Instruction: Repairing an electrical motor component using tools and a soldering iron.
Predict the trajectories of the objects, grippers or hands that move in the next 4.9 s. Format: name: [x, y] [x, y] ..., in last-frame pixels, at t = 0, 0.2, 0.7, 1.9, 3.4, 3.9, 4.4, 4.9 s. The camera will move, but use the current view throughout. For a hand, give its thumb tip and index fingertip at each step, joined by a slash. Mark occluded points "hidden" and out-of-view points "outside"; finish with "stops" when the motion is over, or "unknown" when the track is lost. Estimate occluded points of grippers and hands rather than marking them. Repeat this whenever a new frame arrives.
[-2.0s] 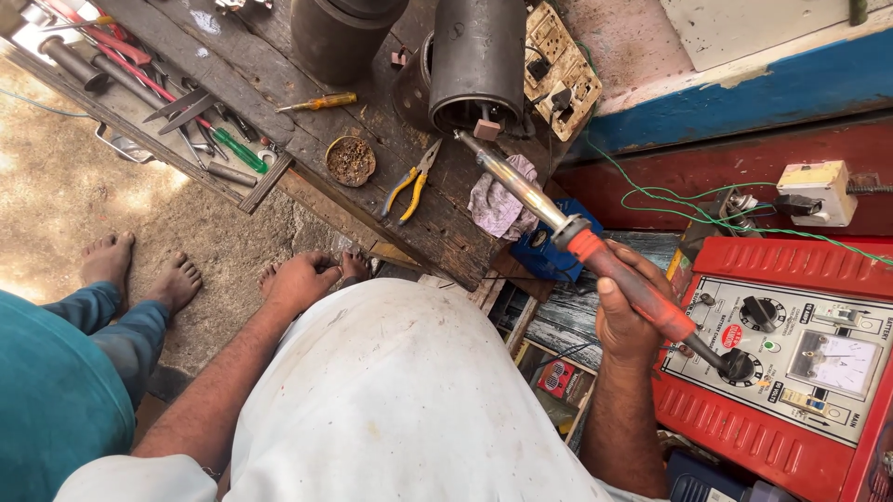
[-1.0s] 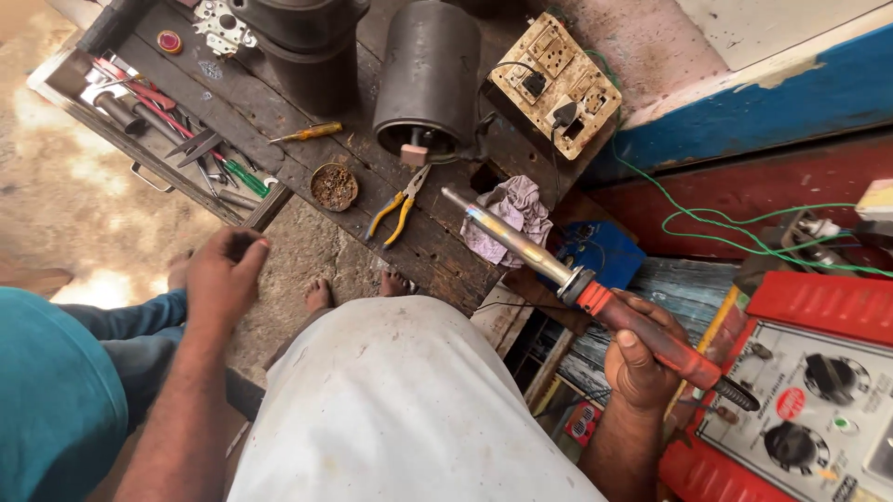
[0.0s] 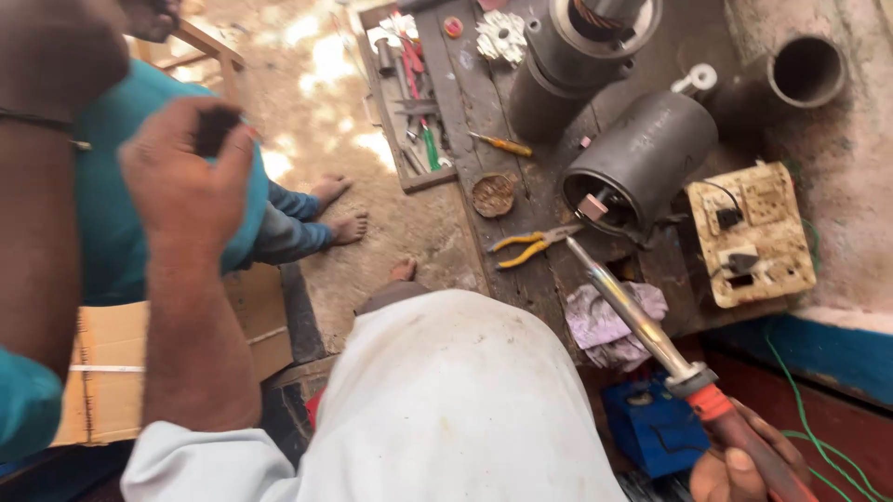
soldering iron with red handle: [694, 383] [678, 393] [680, 391] [662, 412] [671, 388] [682, 370] stops
left hand: [239, 127]/[229, 114] [268, 107]/[252, 87] [214, 39]/[209, 29] unknown
right hand: [740, 449]/[735, 423] [725, 468]/[734, 440] [730, 460]/[730, 432] [694, 488]/[721, 462] [697, 458]/[720, 442] [702, 448]/[743, 431] [700, 447]/[738, 431] [699, 445]/[735, 428]

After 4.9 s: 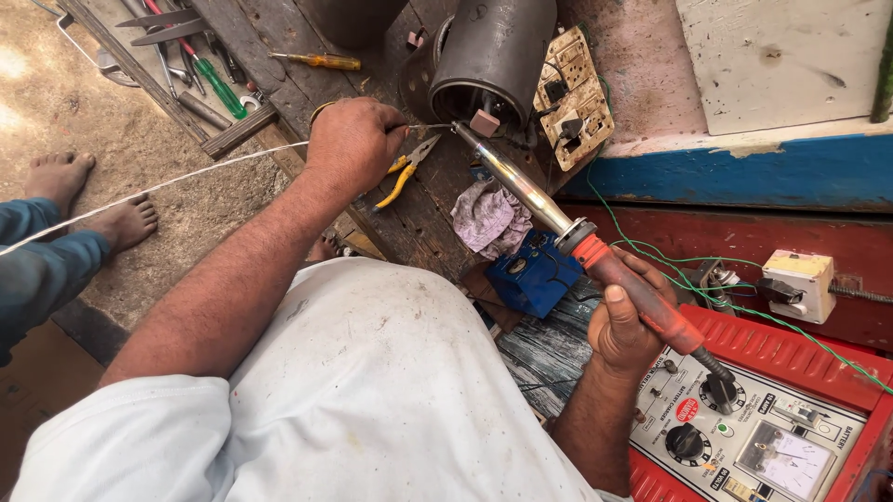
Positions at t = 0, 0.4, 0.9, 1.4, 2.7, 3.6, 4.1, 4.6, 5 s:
soldering iron with red handle: [578, 237] [577, 237] [576, 236] [591, 242] outside outside outside stops
long solder wire: [223, 165] [224, 161] [223, 161] [210, 141] hidden hidden hidden hidden hidden
left hand: [404, 133]/[396, 128] [407, 131]/[397, 126] [406, 131]/[398, 126] [375, 118]/[371, 111] [310, 178]/[310, 142] [310, 169]/[305, 139] [316, 178]/[299, 145] [321, 205]/[304, 182] [325, 215]/[301, 192]
right hand: [614, 292]/[632, 264] [613, 292]/[631, 264] [612, 292]/[630, 262] [629, 306]/[644, 276] [657, 58]/[641, 53] [647, 45]/[630, 45] outside outside outside

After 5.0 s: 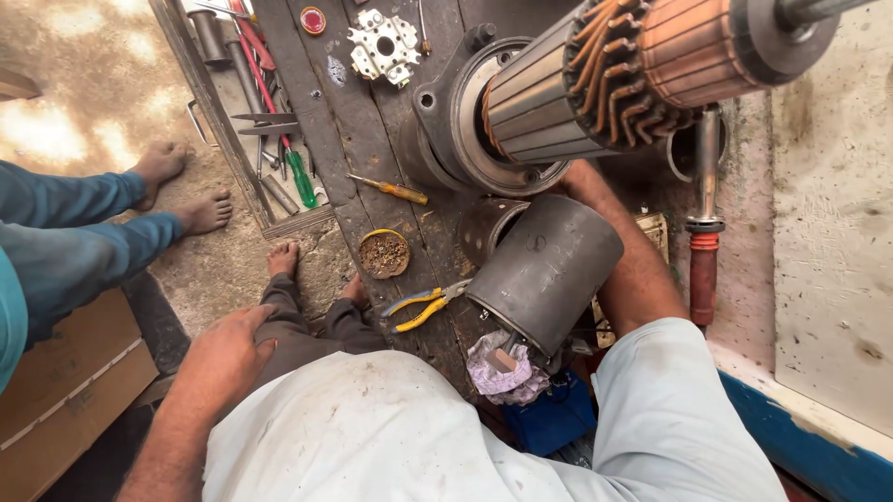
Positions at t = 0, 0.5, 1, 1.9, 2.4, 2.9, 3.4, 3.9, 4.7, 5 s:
carbon brush with copper lead: hidden hidden [647, 195] [332, 322] [316, 338] [313, 356] [323, 350] [321, 344] [324, 334] [312, 354]
left hand: [275, 347]/[271, 309] [278, 346]/[274, 307] [311, 356]/[309, 313] [280, 359]/[290, 333] [255, 376]/[264, 356] [264, 387]/[272, 367] [260, 390]/[273, 374] [268, 382]/[275, 363] [288, 354]/[290, 338] [271, 380]/[272, 377]
right hand: [503, 159]/[497, 148] [520, 151]/[513, 139] [669, 212]/[672, 197] [329, 356]/[339, 315] [332, 349]/[320, 350] [324, 373]/[306, 371] [315, 378]/[314, 377] [350, 348]/[314, 370] [298, 374]/[312, 350] [291, 391]/[295, 380]

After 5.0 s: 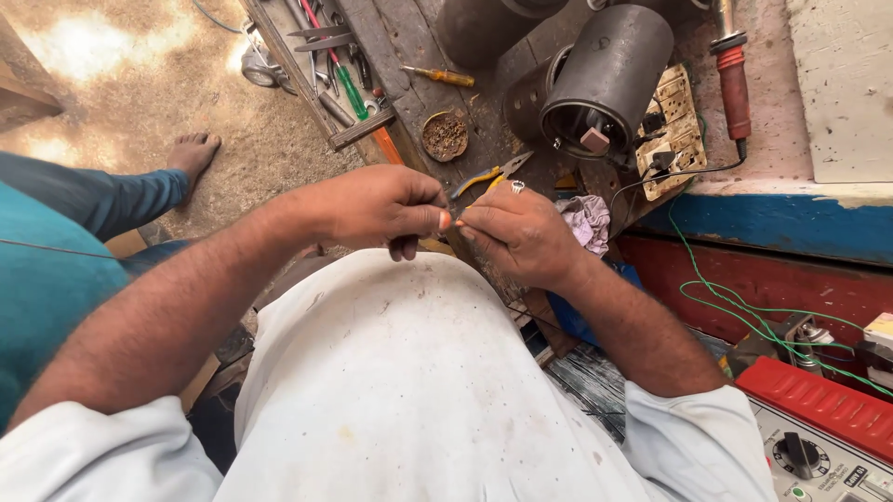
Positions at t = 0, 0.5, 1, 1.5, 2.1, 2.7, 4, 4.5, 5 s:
carbon brush with copper lead: [453, 222] [469, 215] [470, 222] [458, 248] [480, 242] [464, 257] hidden hidden hidden
round yellow tin of brown flux: [444, 135] [444, 135] [444, 135] [444, 135] [444, 135] [444, 135] [466, 177] [461, 183] [459, 185]
left hand: [448, 223]/[438, 233] [449, 229]/[463, 209] [444, 229]/[466, 216] [455, 240]/[440, 261] [463, 257]/[450, 246] [447, 263]/[436, 265] [455, 182]/[439, 166] stops
right hand: [462, 235]/[463, 225] [510, 207]/[477, 236] [486, 233]/[480, 242] [476, 246]/[479, 235] [529, 214]/[496, 244] [470, 267]/[474, 257] [443, 217]/[467, 138] [434, 226]/[461, 144] [432, 220]/[460, 145]

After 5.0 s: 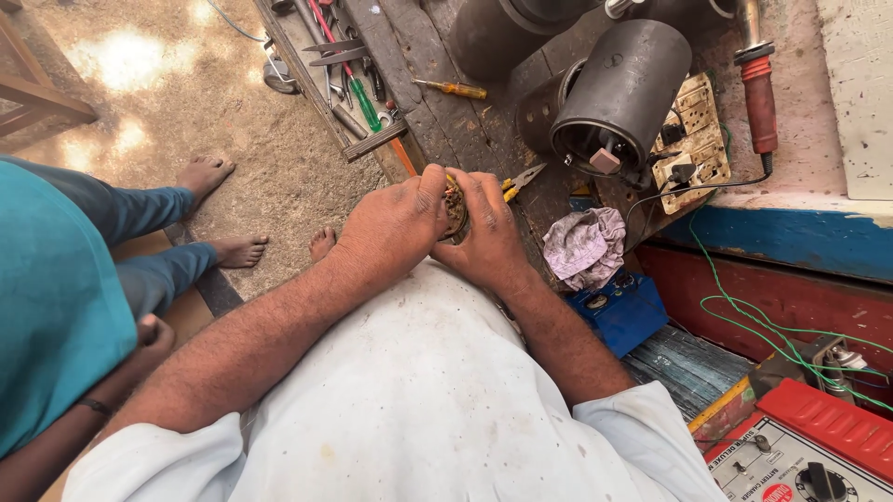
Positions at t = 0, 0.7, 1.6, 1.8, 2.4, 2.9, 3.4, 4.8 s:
carbon brush with copper lead: hidden hidden hidden hidden hidden [376, 153] [255, 126] outside
round yellow tin of brown flux: [448, 208] [445, 208] [444, 205] [445, 207] [444, 202] [476, 152] [469, 114] hidden
left hand: [440, 208]/[429, 189] [438, 208]/[426, 191] [439, 195]/[422, 186] [442, 194]/[425, 184] [436, 190]/[422, 183] [384, 163]/[390, 168] [269, 129]/[281, 123] outside
right hand: [423, 240]/[452, 168] [418, 239]/[450, 168] [422, 236]/[457, 168] [422, 234]/[454, 168] [424, 231]/[461, 165] [455, 169]/[499, 141] [448, 138]/[504, 115] outside

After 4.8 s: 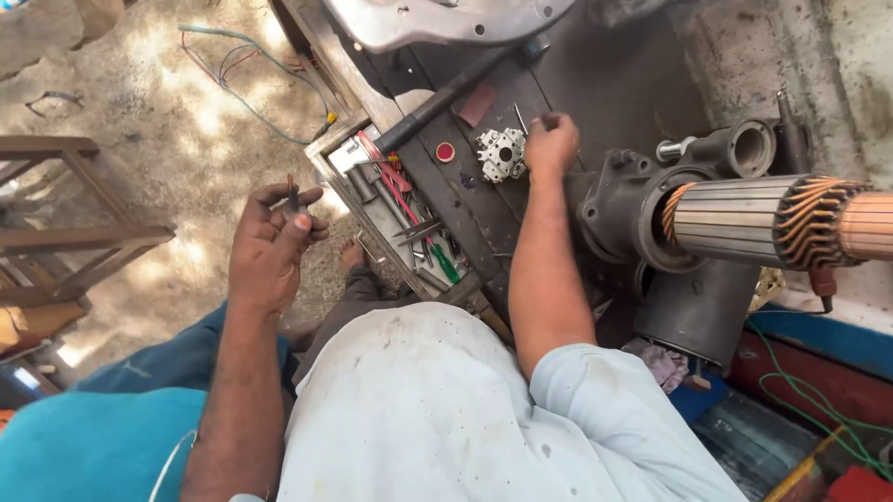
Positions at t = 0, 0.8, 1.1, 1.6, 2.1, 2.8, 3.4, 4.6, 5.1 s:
carbon brush with copper lead: [293, 201] [325, 203] [339, 214] [348, 227] [341, 220] [372, 189] [408, 201] [364, 196] [342, 202]
thin metal rod: [520, 119] [514, 102] [491, 101] [436, 163] [434, 169] [453, 184] [444, 204] [435, 181] [425, 181]
left hand: [301, 221]/[293, 192] [317, 213]/[336, 200] [328, 219]/[349, 210] [333, 231]/[352, 220] [343, 234]/[345, 208] [377, 211]/[380, 188] [401, 224]/[412, 200] [365, 218]/[372, 193] [338, 222]/[338, 207]
right hand: [537, 119]/[548, 115] [526, 111]/[530, 110] [503, 112]/[508, 104] [435, 169]/[437, 154] [433, 175]/[435, 161] [476, 198]/[476, 187] [471, 220]/[472, 199] [446, 188]/[450, 171] [428, 183]/[430, 171]

